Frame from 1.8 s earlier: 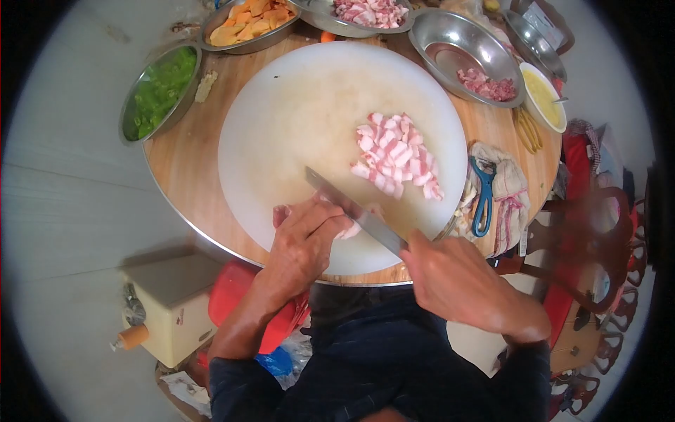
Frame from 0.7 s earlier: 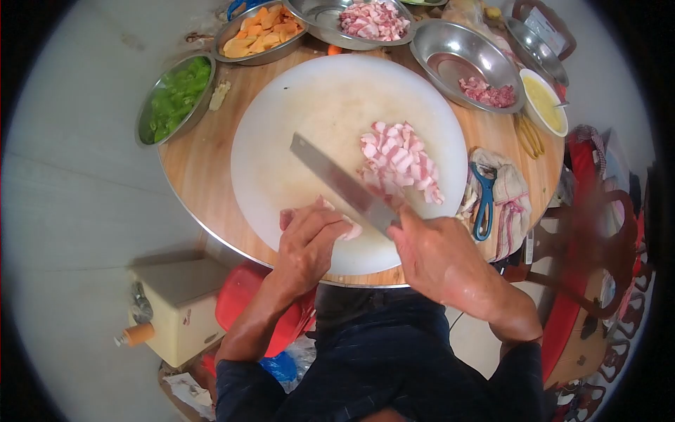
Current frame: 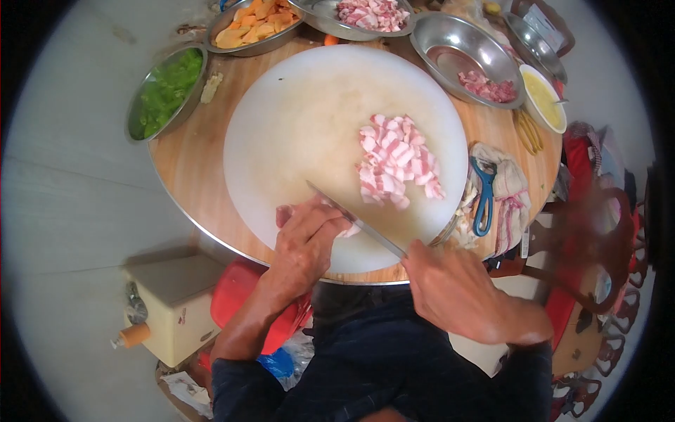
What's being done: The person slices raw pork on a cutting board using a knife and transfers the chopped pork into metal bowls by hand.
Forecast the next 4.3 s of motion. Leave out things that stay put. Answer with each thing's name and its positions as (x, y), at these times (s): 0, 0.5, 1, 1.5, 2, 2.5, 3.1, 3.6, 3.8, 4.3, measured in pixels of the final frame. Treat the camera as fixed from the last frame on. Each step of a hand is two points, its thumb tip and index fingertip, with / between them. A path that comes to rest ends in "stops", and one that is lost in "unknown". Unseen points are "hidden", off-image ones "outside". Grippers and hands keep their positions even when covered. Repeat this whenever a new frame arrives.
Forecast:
steel cleaver: (359, 222) (357, 221) (334, 163) (329, 194) (326, 165) (326, 199) (305, 185) (325, 203) (313, 185) (328, 197)
right hand: (420, 280)/(423, 266) (411, 271)/(417, 261) (378, 210)/(384, 198) (380, 232)/(387, 222) (379, 210)/(387, 199) (391, 253)/(394, 238) (361, 231)/(361, 221) (375, 255)/(384, 246) (366, 222)/(368, 213) (391, 249)/(396, 229)

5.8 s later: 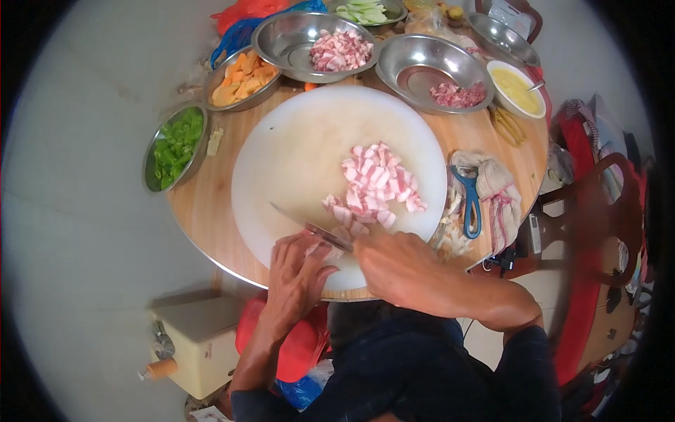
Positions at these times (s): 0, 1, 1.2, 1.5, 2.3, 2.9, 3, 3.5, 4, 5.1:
steel cleaver: (316, 230) (347, 204) (340, 216) (327, 222) (304, 216) (310, 218) (301, 211) (319, 217) (348, 237) (333, 205)
left hand: (327, 264)/(329, 250) (327, 249)/(328, 234) (328, 249)/(328, 234) (331, 252)/(339, 238) (328, 250)/(339, 237) (329, 246)/(339, 238) (330, 248)/(339, 239) (327, 249)/(334, 238) (326, 252)/(333, 238) (320, 249)/(326, 236)
right hand: (370, 265)/(369, 249) (392, 228)/(401, 224) (388, 241)/(402, 239) (378, 247)/(394, 246) (364, 243)/(363, 231) (364, 244)/(369, 237) (346, 230)/(360, 226) (366, 246)/(382, 245) (406, 271)/(412, 262) (381, 238)/(394, 235)

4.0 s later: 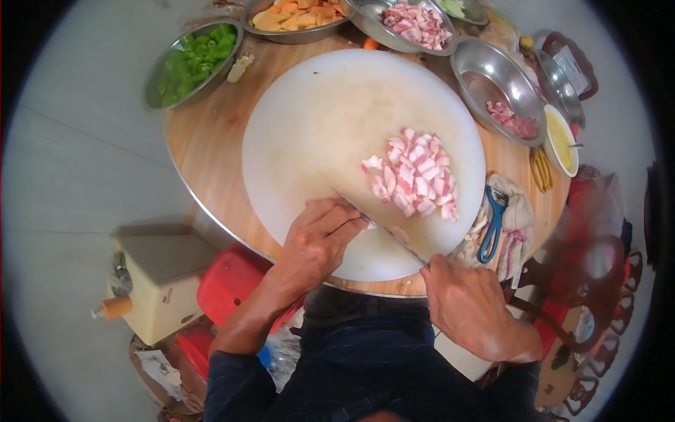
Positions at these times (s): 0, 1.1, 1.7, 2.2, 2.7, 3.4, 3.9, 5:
steel cleaver: (380, 227) (380, 188) (355, 206) (316, 176) (341, 195) (346, 202) (368, 223) (334, 187)
right hand: (431, 283)/(440, 275) (422, 242)/(431, 242) (404, 257)/(416, 258) (362, 218)/(378, 220) (397, 251)/(403, 243) (397, 252)/(409, 251) (414, 276)/(424, 270) (376, 231)/(388, 223)

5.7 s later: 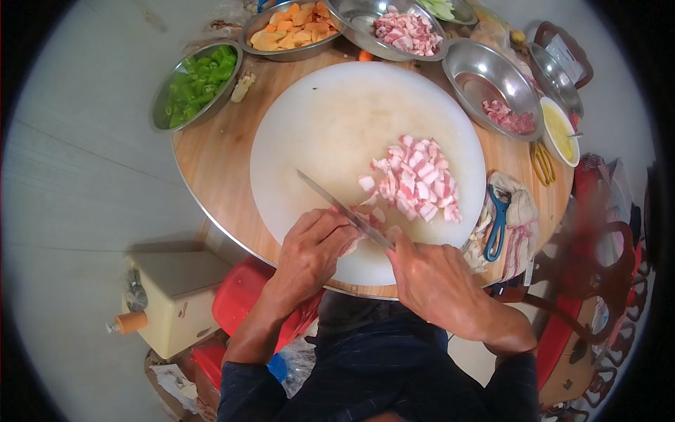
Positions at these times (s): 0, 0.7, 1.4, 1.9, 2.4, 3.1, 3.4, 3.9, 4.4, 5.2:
steel cleaver: (346, 212) (334, 204) (357, 190) (421, 129) (358, 201) (357, 226) (316, 190) (370, 201) (344, 211) (314, 197)
right hand: (395, 257)/(406, 249) (390, 254)/(392, 242) (402, 239)/(413, 234) (445, 190)/(454, 197) (406, 249)/(417, 247) (414, 282)/(417, 266) (366, 243)/(363, 221) (409, 248)/(421, 243) (396, 261)/(408, 259) (370, 249)/(370, 232)

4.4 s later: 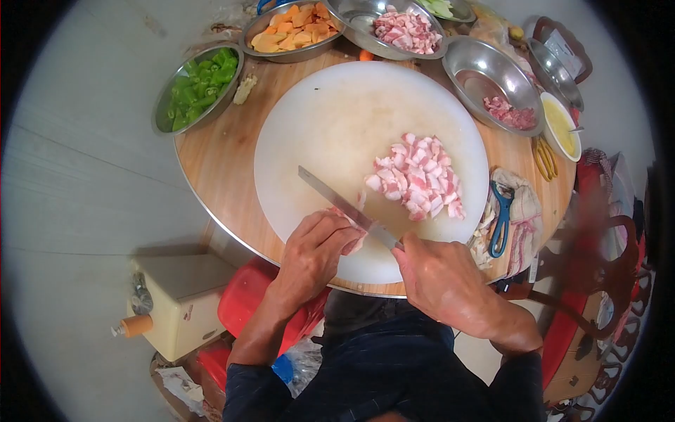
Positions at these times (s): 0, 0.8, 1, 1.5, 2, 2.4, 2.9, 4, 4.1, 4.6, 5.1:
steel cleaver: (349, 209) (319, 196) (353, 219) (353, 211) (335, 156) (335, 212) (356, 228) (344, 194) (338, 208) (348, 228) (326, 211)
right hand: (401, 258)/(413, 256) (375, 246)/(375, 230) (410, 264)/(413, 256) (408, 261)/(419, 256) (383, 206)/(389, 197) (397, 260)/(403, 248) (414, 282)/(416, 268) (393, 240)/(407, 235) (391, 255)/(403, 247) (411, 277)/(415, 268) (380, 257)/(386, 251)

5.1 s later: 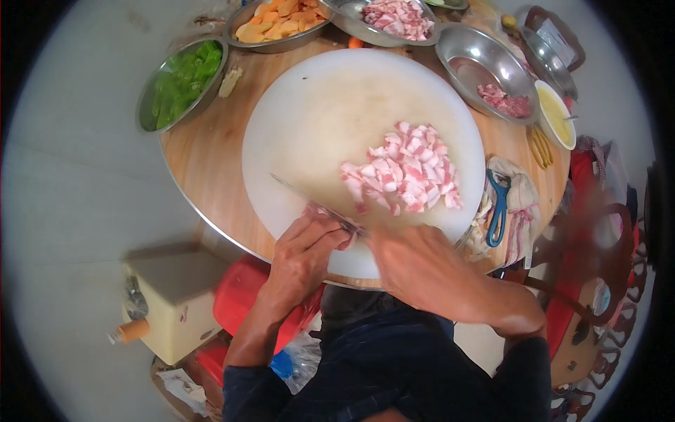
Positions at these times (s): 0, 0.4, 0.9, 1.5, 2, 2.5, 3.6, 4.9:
steel cleaver: (320, 207) (351, 223) (346, 192) (343, 226) (297, 200) (327, 213) (321, 158) (322, 221)
left hand: (331, 246)/(343, 235) (331, 245)/(343, 236) (329, 243)/(339, 235) (329, 249)/(343, 237) (327, 246)/(340, 236) (328, 245)/(342, 238) (318, 245)/(329, 236) (326, 253)/(339, 245)
right hand: (378, 253)/(384, 246) (416, 272)/(418, 263) (401, 242)/(412, 237) (405, 270)/(412, 264) (359, 244)/(361, 234) (379, 252)/(394, 248) (371, 204)/(375, 191) (392, 273)/(395, 260)

